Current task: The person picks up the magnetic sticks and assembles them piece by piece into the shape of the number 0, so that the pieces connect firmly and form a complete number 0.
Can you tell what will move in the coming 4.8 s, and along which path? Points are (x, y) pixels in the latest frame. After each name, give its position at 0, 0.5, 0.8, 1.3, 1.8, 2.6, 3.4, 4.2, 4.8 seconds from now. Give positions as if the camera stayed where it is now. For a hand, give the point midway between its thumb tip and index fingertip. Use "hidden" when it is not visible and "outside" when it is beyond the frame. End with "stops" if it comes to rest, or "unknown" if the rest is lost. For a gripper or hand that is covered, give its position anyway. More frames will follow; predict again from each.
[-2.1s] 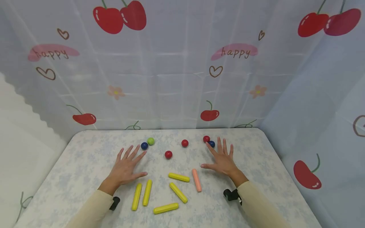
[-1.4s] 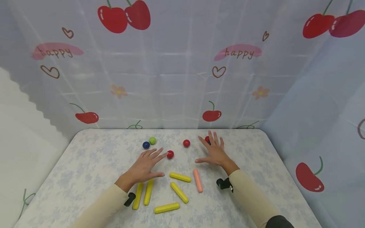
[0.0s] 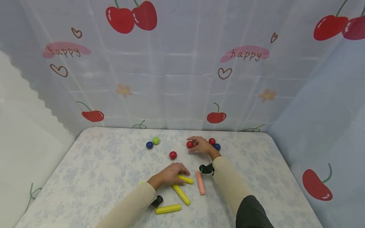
yellow magnetic stick: (184, 179) (184, 178) (184, 173) (182, 164) (181, 155) (181, 146) stops
red magnetic ball: (173, 155) (173, 155) (173, 155) (171, 151) (168, 145) (166, 140) stops
left hand: (189, 179) (189, 180) (189, 175) (187, 165) (184, 156) (183, 147) (182, 143) (154, 161) (153, 145)

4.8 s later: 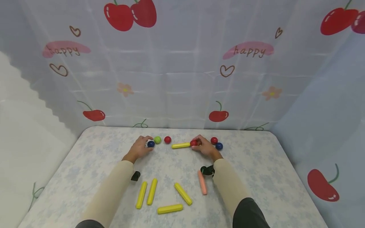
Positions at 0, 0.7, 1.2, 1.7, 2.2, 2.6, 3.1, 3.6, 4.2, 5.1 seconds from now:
yellow magnetic stick: (152, 191) (152, 191) (152, 191) (152, 191) (152, 191) (152, 191) (152, 191) (152, 192) (153, 191) (162, 164)
blue magnetic ball: (151, 144) (153, 145) (162, 147) (166, 146) stops
left hand: (155, 144) (157, 146) (165, 147) (168, 145) (170, 146) (167, 146) (161, 170) (160, 183) (159, 184) (166, 158)

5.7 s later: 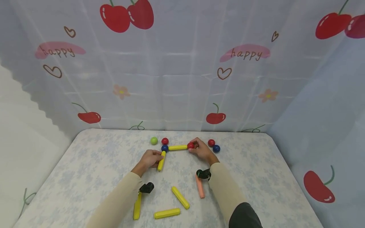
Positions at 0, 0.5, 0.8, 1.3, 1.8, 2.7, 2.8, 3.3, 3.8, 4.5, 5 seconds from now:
green magnetic ball: (154, 141) (154, 141) (154, 141) (154, 141) (156, 140) (157, 140) (157, 141) (154, 158) (159, 172) stops
left hand: (164, 156) (164, 156) (164, 156) (153, 145) (157, 139) (159, 140) (159, 141) (159, 158) (163, 173) (166, 174) (167, 174)

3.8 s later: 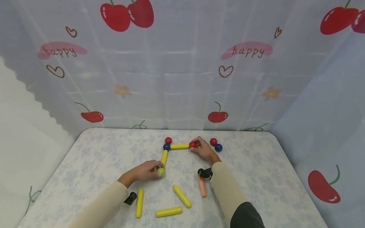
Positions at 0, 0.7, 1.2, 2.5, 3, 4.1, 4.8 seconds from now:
yellow magnetic stick: (140, 203) (140, 203) (140, 203) (138, 202) (147, 197) (160, 189) (159, 189)
left hand: (165, 172) (168, 174) (168, 173) (146, 194) (152, 190) (164, 182) (160, 151)

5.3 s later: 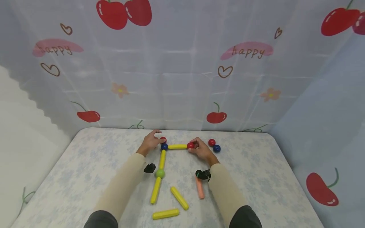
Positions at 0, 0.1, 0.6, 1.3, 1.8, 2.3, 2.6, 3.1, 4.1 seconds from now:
red magnetic ball: (163, 140) (163, 140) (162, 139) (160, 146) (152, 178) (145, 202) (144, 210) (148, 209) (154, 206)
left hand: (164, 136) (166, 136) (166, 139) (165, 148) (158, 180) (151, 207) (150, 216) (155, 214) (161, 209)

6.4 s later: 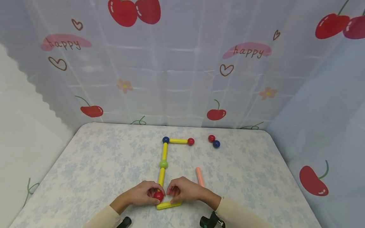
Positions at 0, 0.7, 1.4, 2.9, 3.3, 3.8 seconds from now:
yellow magnetic stick: (169, 205) (171, 203) (177, 197) stops
right hand: (171, 199) (174, 204) (179, 198) (203, 158) (216, 145) (217, 143)

